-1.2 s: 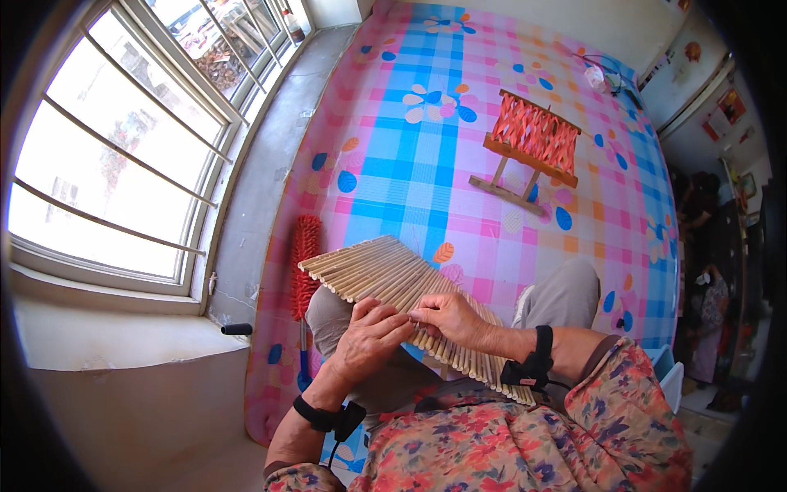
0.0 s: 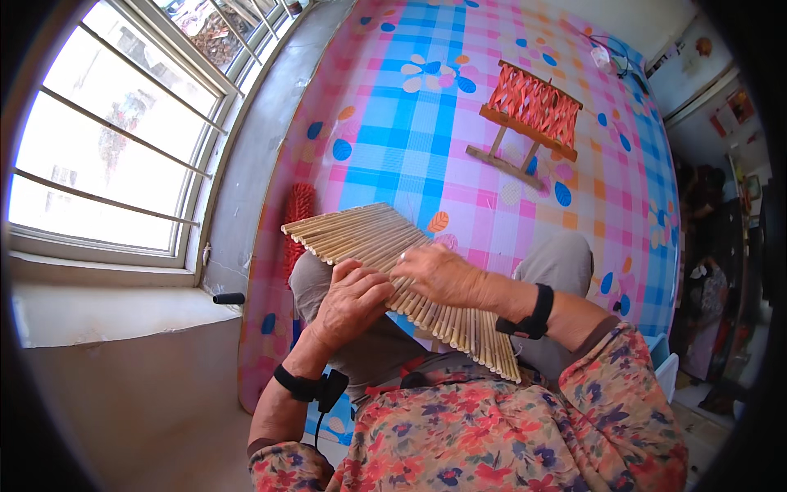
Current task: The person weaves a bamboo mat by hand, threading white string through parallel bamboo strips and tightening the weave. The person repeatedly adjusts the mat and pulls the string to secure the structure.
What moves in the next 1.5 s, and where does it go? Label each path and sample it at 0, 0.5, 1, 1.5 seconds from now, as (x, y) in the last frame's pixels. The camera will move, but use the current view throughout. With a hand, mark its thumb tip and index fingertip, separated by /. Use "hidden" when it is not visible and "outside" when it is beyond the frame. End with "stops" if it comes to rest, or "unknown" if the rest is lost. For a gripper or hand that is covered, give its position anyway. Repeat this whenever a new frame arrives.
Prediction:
thin white string: (397, 273) (410, 282) (406, 271) (412, 246)
right hand: (411, 281)/(399, 275) (420, 263)/(423, 273) (414, 219)/(413, 243) (432, 209)/(430, 231)

